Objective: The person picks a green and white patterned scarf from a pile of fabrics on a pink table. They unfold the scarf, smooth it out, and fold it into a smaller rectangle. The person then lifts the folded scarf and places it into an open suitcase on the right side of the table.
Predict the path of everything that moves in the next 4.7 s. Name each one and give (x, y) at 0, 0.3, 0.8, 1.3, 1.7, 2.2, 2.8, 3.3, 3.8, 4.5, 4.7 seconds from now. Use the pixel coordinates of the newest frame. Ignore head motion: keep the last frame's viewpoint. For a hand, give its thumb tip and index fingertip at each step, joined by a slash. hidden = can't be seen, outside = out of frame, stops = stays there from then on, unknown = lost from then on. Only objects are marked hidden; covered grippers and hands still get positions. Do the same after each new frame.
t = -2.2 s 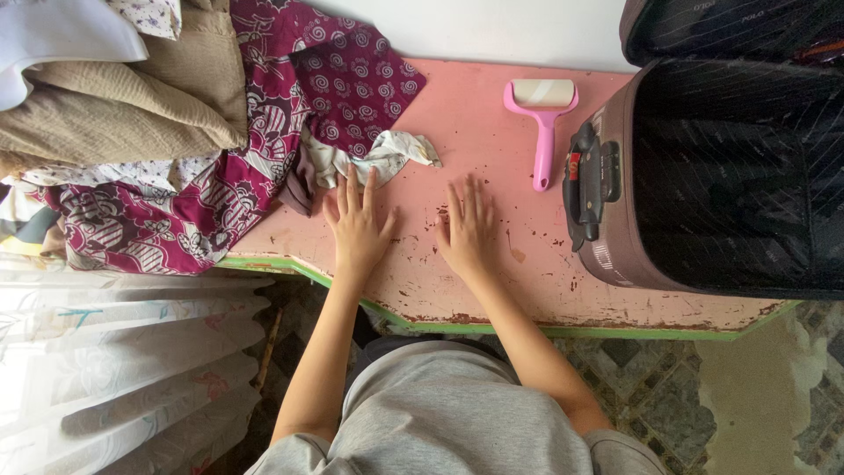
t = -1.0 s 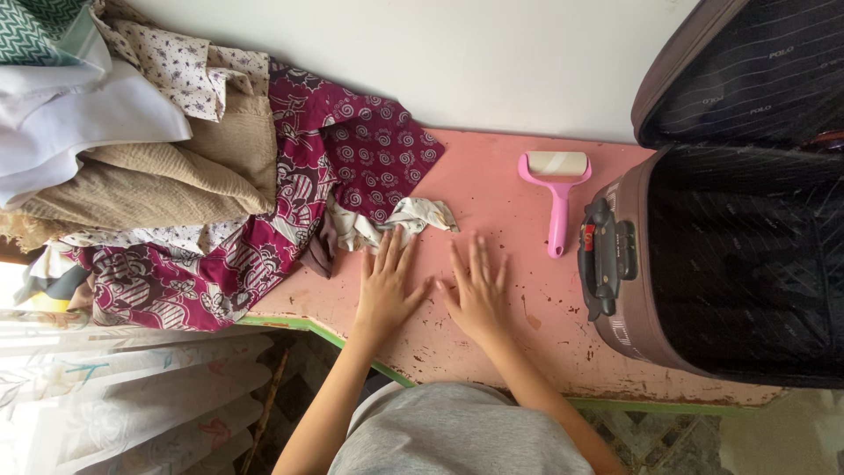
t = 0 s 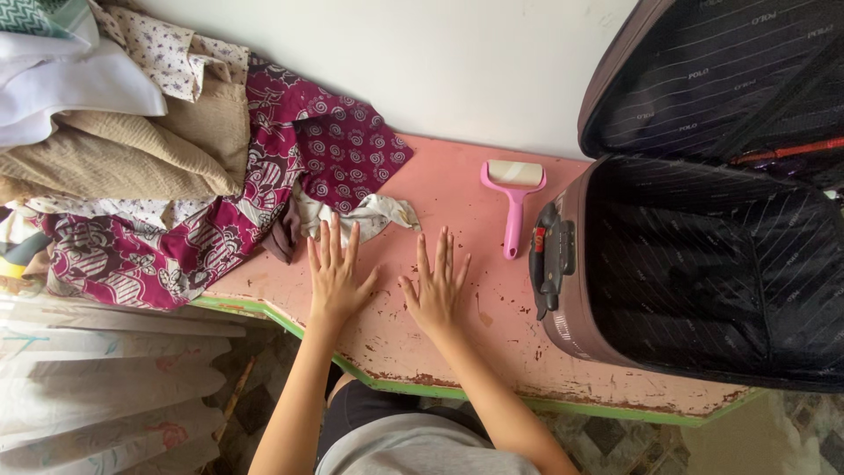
green and white patterned scarf: (59, 59) (59, 59) (59, 59) (59, 59) (59, 59) (59, 59) (59, 59) (83, 65) (128, 80) (310, 192) (317, 195)
beige fringed cloth: (132, 152) (132, 152) (132, 152) (132, 152) (132, 152) (132, 152) (132, 152) (132, 152) (132, 152) (132, 152) (144, 179)
left hand: (379, 266)/(352, 221) (371, 255)/(337, 220) (350, 279)/(325, 234) (161, 269)/(145, 239) (115, 235)/(62, 204) (115, 233)/(64, 203) (116, 234)/(62, 203) (114, 236)/(61, 207) (59, 252)/(21, 233) (151, 268)/(83, 213) (143, 264)/(99, 218)
right hand: (400, 276)/(423, 236) (395, 271)/(416, 231) (392, 268)/(421, 228) (336, 237)/(369, 206) (99, 172)/(111, 118) outside outside/(19, 35) (83, 90)/(106, 89) (129, 52)/(137, 58) (214, 241)/(257, 180) (266, 224)/(279, 216)

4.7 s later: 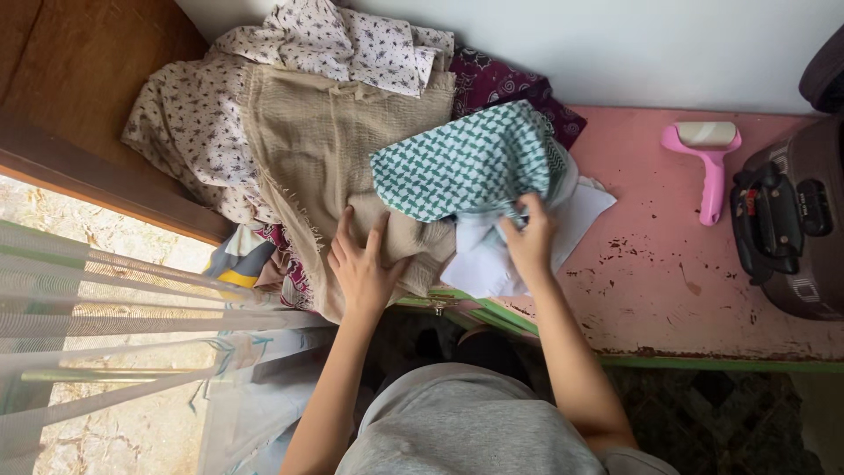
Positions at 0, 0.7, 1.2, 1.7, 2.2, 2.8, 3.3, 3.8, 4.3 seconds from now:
green and white patterned scarf: (491, 185) (643, 227) (641, 236) (637, 235) (642, 242) (626, 227) (641, 251) (663, 266) (655, 263)
beige fringed cloth: (336, 172) (244, 81) (253, 61) stops
left hand: (406, 261)/(383, 217) (243, 107)/(200, 118) (360, 128)/(308, 92) (501, 267)/(496, 234) (548, 304)/(550, 257) (611, 267)/(574, 245) (717, 316)/(708, 310) (746, 286)/(711, 228) (737, 266)/(662, 246)
right hand: (504, 217)/(515, 209) (595, 263)/(648, 237) (587, 266)/(634, 241) (642, 263)/(667, 251) (644, 269)/(735, 286) (631, 287)/(689, 255) (661, 299)/(715, 264) (727, 288)/(720, 264) (731, 265)/(730, 244)

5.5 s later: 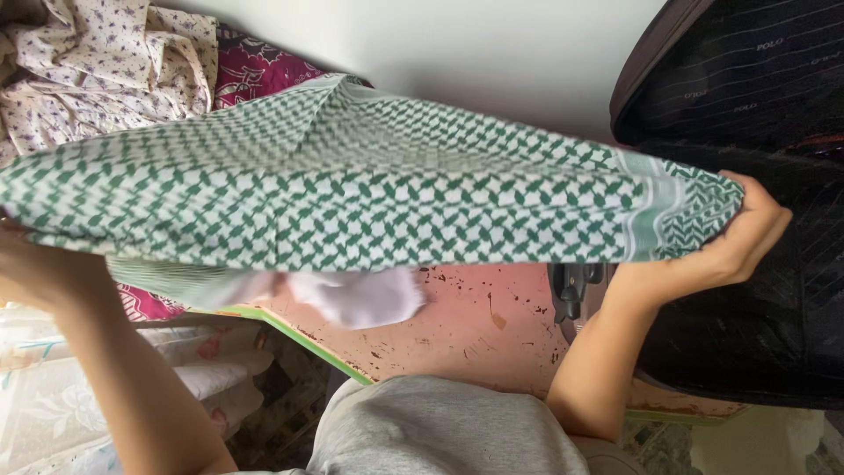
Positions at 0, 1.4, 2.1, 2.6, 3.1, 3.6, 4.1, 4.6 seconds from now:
green and white patterned scarf: (363, 198) (305, 195) (320, 196) (332, 201) (315, 222) (314, 222) (271, 225) (280, 231)
left hand: (65, 197)/(52, 186) (57, 317)/(31, 292) (418, 283)/(430, 258) (392, 295)/(410, 268) (204, 266)/(195, 249) (313, 287)/(311, 265) (381, 300)/(380, 280) (369, 340)/(397, 336)
right hand: (693, 177)/(724, 174) (518, 294)/(517, 263) (495, 266)/(492, 254) (639, 265)/(623, 261) (484, 326)/(487, 323) (489, 267)/(504, 245) (414, 321)/(411, 311) (412, 285)/(434, 268)

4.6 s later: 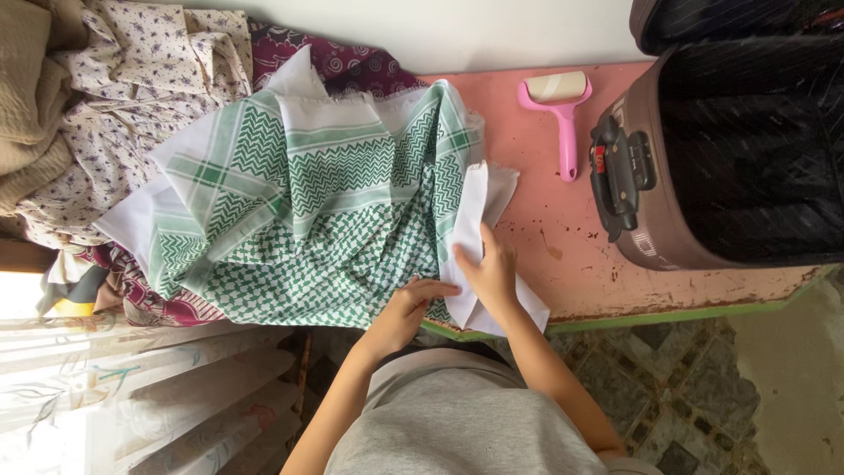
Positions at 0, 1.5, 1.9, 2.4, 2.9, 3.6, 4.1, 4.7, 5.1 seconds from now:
green and white patterned scarf: (323, 211) (352, 241) (326, 229) (375, 231) (470, 233) (467, 234) (446, 230) (434, 230) (435, 228)
left hand: (428, 300)/(454, 292) (310, 276)/(301, 266) (386, 316)/(386, 288) (415, 292)/(397, 277) (352, 286)/(346, 274) (383, 312)/(378, 299) (458, 336)/(448, 332) (394, 298)/(421, 312) (394, 290)/(400, 285)
right hand: (455, 245)/(473, 226) (614, 286)/(626, 272) (385, 354)/(394, 281) (590, 254)/(586, 242) (705, 213)/(744, 199) (655, 230)/(657, 206) (464, 315)/(454, 280) (456, 315)/(450, 301) (535, 278)/(518, 263)

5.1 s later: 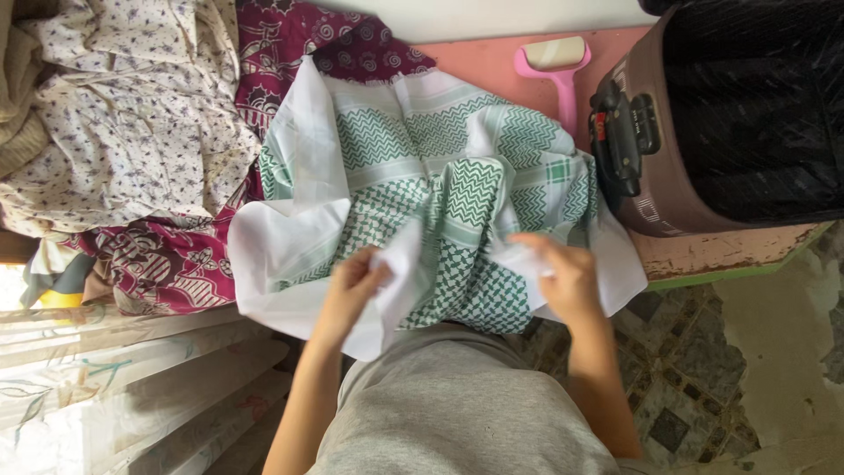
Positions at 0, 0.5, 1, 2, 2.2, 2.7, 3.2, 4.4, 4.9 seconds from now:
green and white patterned scarf: (429, 205) (424, 208) (412, 145) (419, 157) (459, 153) (414, 185) (421, 173) (411, 169) (391, 192)
left hand: (389, 269)/(394, 264) (383, 271)/(364, 255) (300, 275)/(282, 282) (461, 294)/(458, 266) (389, 264)/(401, 243) (161, 272)/(146, 279) (365, 278)/(359, 262) (136, 266)/(160, 266) (129, 272)/(141, 265)
right hand: (531, 252)/(514, 237) (487, 274)/(521, 230) (521, 91)/(551, 41) (551, 215)/(550, 213) (774, 217)/(767, 218) (839, 230)/(831, 226) (390, 300)/(384, 272) (393, 290)/(399, 237) (451, 258)/(451, 205)

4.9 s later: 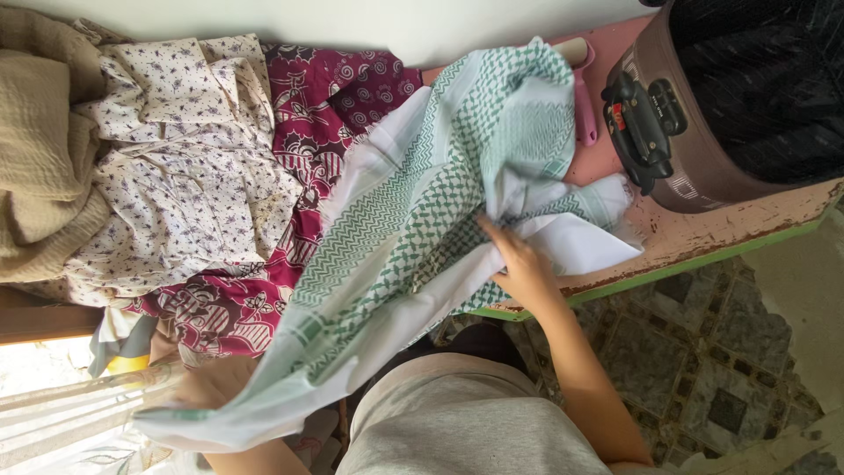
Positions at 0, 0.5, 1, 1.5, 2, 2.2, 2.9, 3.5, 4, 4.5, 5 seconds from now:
green and white patterned scarf: (429, 218) (501, 198) (523, 210) (520, 194) (542, 200) (545, 200) (548, 201) (550, 202) (547, 234) (535, 227) (533, 280)
left hand: (194, 327)/(202, 318) (212, 336)/(207, 322) (305, 345)/(310, 342) (547, 285)/(535, 263) (565, 281)/(555, 255) (577, 280)/(562, 248) (576, 282)/(569, 268) (486, 320)/(460, 305) (463, 304)/(445, 295) (496, 307)/(475, 293) (262, 316)/(250, 322)
right hand: (492, 272)/(488, 222) (777, 187)/(778, 188) (639, 262)/(655, 214) (575, 248)/(578, 205) (624, 219)/(632, 186) (665, 213)/(687, 187) (593, 271)/(586, 258) (723, 186)/(713, 192) (797, 199)/(789, 191) (639, 230)/(627, 220) outside

